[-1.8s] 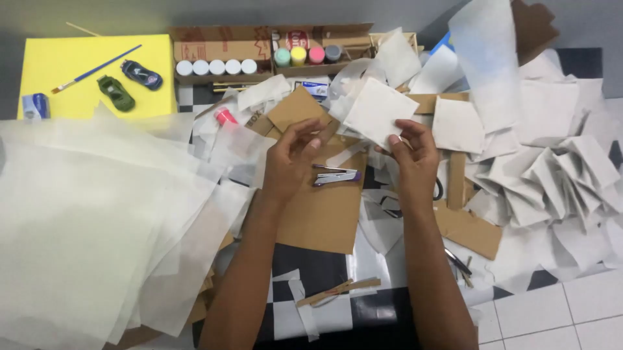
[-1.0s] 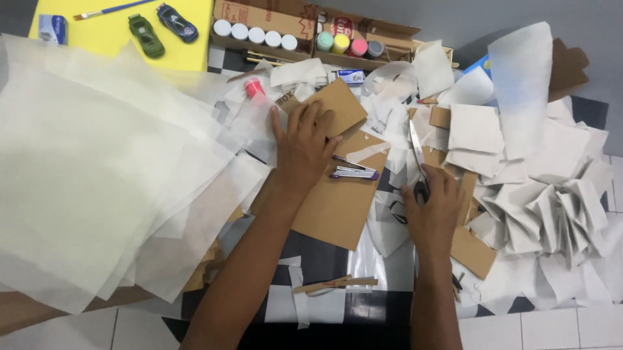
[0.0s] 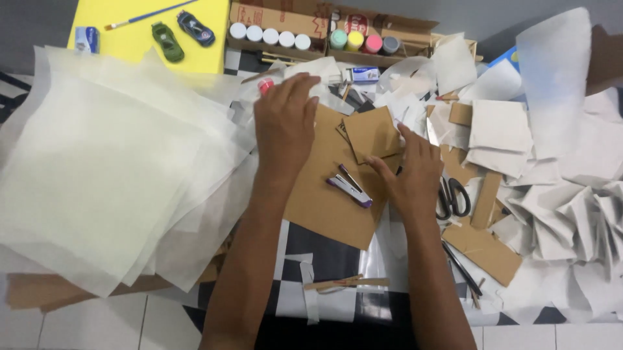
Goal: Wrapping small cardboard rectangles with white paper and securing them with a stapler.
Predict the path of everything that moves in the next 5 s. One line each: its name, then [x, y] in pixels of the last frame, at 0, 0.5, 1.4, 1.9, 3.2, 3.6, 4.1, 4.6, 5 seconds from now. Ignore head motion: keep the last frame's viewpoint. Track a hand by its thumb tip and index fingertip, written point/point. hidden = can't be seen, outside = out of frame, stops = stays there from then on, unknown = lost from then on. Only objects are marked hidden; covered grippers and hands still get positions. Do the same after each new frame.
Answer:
small brown cardboard rectangle: [372, 134] [425, 121] [372, 133] [372, 137] [371, 139] [369, 141] [365, 138] [359, 133] [356, 130]
small translucent white paper sheet: [284, 123] [305, 108] [331, 107] [364, 128] [363, 139] [360, 142] [355, 138] [351, 133] [347, 131]
cardboard piece printed RECTIFIED: [346, 134] [358, 142] stops
left hand: [312, 97]/[317, 79] [298, 107]/[294, 92] [359, 144]/[360, 136] [355, 146]/[357, 133] [353, 142]/[355, 131] [357, 142]/[355, 123] [352, 139]/[348, 120] [348, 134]/[341, 116] [344, 129]/[336, 111]
right hand: [367, 159]/[401, 125] [411, 137]/[446, 108] [376, 134]/[395, 106] [376, 145]/[384, 138] [378, 140]/[378, 133] [375, 141]/[377, 135] [378, 142]/[379, 136] [377, 139]/[386, 134] [382, 141]/[384, 132]

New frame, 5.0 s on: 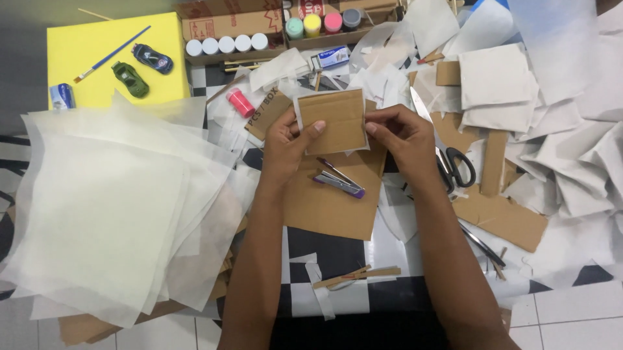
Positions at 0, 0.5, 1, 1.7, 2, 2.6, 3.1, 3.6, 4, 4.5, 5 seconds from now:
small brown cardboard rectangle: [331, 122] [336, 125] [339, 123] [333, 107] [341, 117] [342, 114] [340, 113] [301, 90] [295, 89] [318, 98] [326, 102]
small translucent white paper sheet: [331, 121] [336, 125] [340, 116] [333, 107] [341, 117] [342, 114] [340, 113] [301, 89] [295, 88] [318, 98] [326, 102]
small purple stapler: [340, 182] [340, 182] [340, 182] [340, 182] [340, 182] [340, 182] [340, 182] [335, 179] [346, 145] [355, 134] [349, 137]
left hand: [323, 121]/[315, 102] [328, 126]/[322, 106] [325, 125]/[321, 96] [331, 126]/[328, 126] [335, 136]/[334, 130] [331, 126]/[332, 117] [334, 127]/[331, 115] [298, 109]/[295, 102] [292, 105]/[286, 96] [312, 117]/[308, 107] [319, 120]/[317, 112]
right hand: [366, 126]/[367, 115] [364, 132]/[371, 123] [372, 128]/[372, 127] [367, 135]/[370, 116] [365, 124]/[377, 102] [364, 121]/[378, 101] [364, 120]/[378, 100] [314, 186]/[332, 155] [330, 157]/[337, 130] [344, 140]/[351, 115] [343, 141]/[351, 116]

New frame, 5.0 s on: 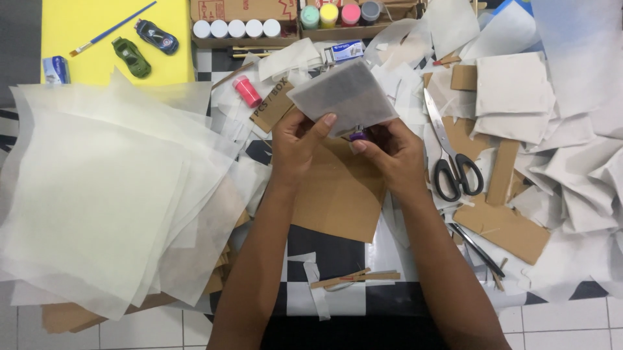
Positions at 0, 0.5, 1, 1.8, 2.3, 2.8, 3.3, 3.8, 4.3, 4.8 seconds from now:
small brown cardboard rectangle: [343, 98] [346, 101] [347, 105] [347, 102] [331, 92] [339, 97] [341, 100] [345, 104] [339, 98] [344, 101]
small translucent white paper sheet: [343, 98] [346, 101] [347, 105] [347, 102] [331, 92] [339, 97] [341, 100] [345, 104] [339, 98] [344, 101]
small purple stapler: [360, 136] [363, 134] [363, 132] [406, 120] [389, 118] [381, 126] [385, 129] [384, 126] [354, 143] [349, 147]
left hand: [334, 118]/[331, 109] [336, 118]/[332, 107] [343, 121]/[336, 112] [343, 117]/[338, 109] [324, 105]/[321, 97] [333, 115]/[328, 103] [335, 118]/[331, 110] [341, 122]/[335, 113] [333, 117]/[328, 106] [336, 123]/[333, 113]
right hand: [355, 141]/[365, 115] [358, 139]/[366, 114] [359, 135]/[368, 114] [382, 125]/[391, 113] [385, 130]/[379, 115] [375, 133]/[375, 114] [378, 133]/[378, 114] [381, 128]/[380, 118] [342, 151]/[350, 129] [340, 157]/[352, 148]

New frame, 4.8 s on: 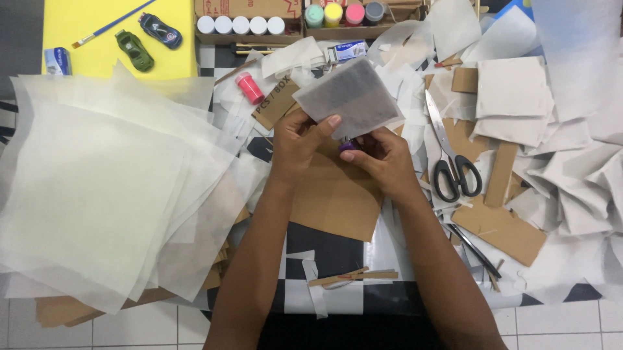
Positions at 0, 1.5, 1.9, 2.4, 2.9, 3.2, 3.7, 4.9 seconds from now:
small brown cardboard rectangle: [348, 99] [359, 99] [371, 120] [366, 113] [331, 83] [342, 88] [341, 93] [353, 92]
small translucent white paper sheet: [348, 99] [359, 99] [371, 120] [366, 113] [331, 83] [342, 88] [341, 93] [353, 92]
small purple stapler: [350, 145] [404, 124] [425, 112] [407, 124] [380, 122] [363, 131] [375, 131] [385, 126]
left hand: [339, 120]/[336, 111] [362, 123]/[354, 114] [361, 153]/[356, 138] [366, 141]/[357, 131] [340, 114]/[331, 107] [351, 121]/[338, 112] [355, 126]/[341, 112] [355, 122]/[347, 108]
right hand: [341, 155]/[353, 146] [377, 126]/[392, 115] [405, 114]/[416, 101] [380, 124]/[399, 110] [375, 129]/[373, 112] [358, 139]/[361, 116] [369, 132]/[371, 113] [379, 125]/[380, 114]

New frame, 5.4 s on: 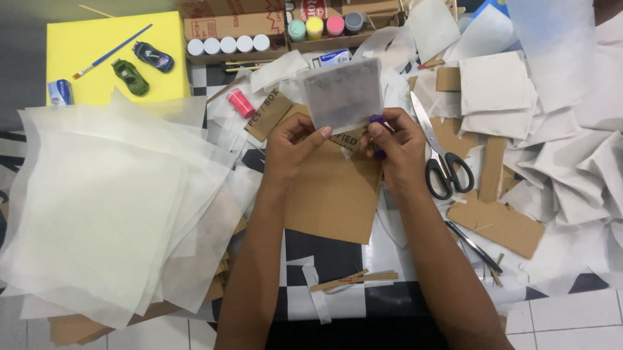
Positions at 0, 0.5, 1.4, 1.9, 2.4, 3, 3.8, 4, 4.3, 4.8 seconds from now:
small brown cardboard rectangle: [344, 96] [351, 95] [360, 97] [366, 93] [352, 104] [349, 99] [348, 103] [341, 106] [335, 103] [331, 101]
small translucent white paper sheet: [344, 96] [351, 95] [360, 97] [366, 93] [352, 104] [349, 99] [348, 103] [341, 106] [335, 103] [331, 101]
small purple stapler: [378, 126] [360, 137] [366, 133] [364, 135] [346, 141] [343, 144] [342, 143] [338, 145] [339, 142] [365, 133]
left hand: [330, 130]/[324, 126] [339, 129]/[335, 126] [339, 132]/[336, 126] [338, 132]/[336, 126] [332, 128]/[324, 113] [330, 126]/[322, 126] [323, 122]/[317, 116] [317, 120]/[311, 112] stops
right hand: [370, 126]/[373, 118] [350, 139]/[356, 125] [359, 133]/[363, 122] [357, 139]/[361, 131] [338, 148]/[345, 143] [336, 152]/[346, 146] [336, 150]/[344, 147] [335, 152]/[343, 151] [336, 147]/[345, 150] [359, 135]/[356, 126]

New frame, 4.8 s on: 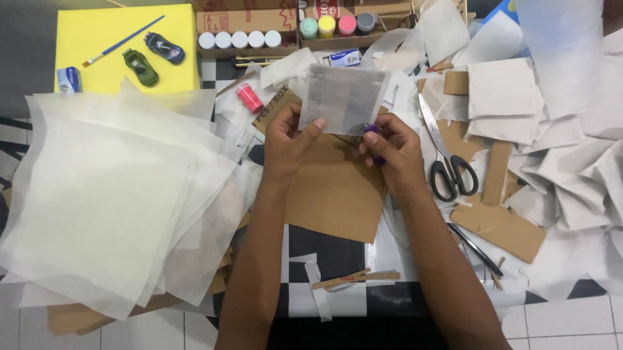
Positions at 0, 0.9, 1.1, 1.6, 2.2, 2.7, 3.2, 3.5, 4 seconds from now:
small brown cardboard rectangle: [342, 100] [355, 96] [355, 96] [357, 99] [328, 123] [352, 111] [332, 95] [339, 100] [341, 102]
small translucent white paper sheet: [342, 100] [355, 96] [355, 96] [357, 99] [328, 123] [352, 111] [332, 95] [339, 100] [341, 102]
small purple stapler: [373, 134] [359, 138] [359, 138] [364, 134] [396, 113] [397, 120] [356, 135] stops
left hand: [325, 118]/[317, 113] [347, 124]/[338, 124] [348, 125]/[338, 125] [348, 128]/[338, 126] [315, 117]/[309, 108] [348, 131]/[337, 116] [323, 111]/[312, 94] [332, 115]/[323, 103] [331, 117]/[323, 104]
right hand: [367, 135]/[364, 127] [351, 141]/[358, 127] [352, 139]/[358, 127] [359, 136]/[363, 131] [383, 122]/[391, 102] [373, 124]/[389, 105] [354, 143]/[352, 126] stops

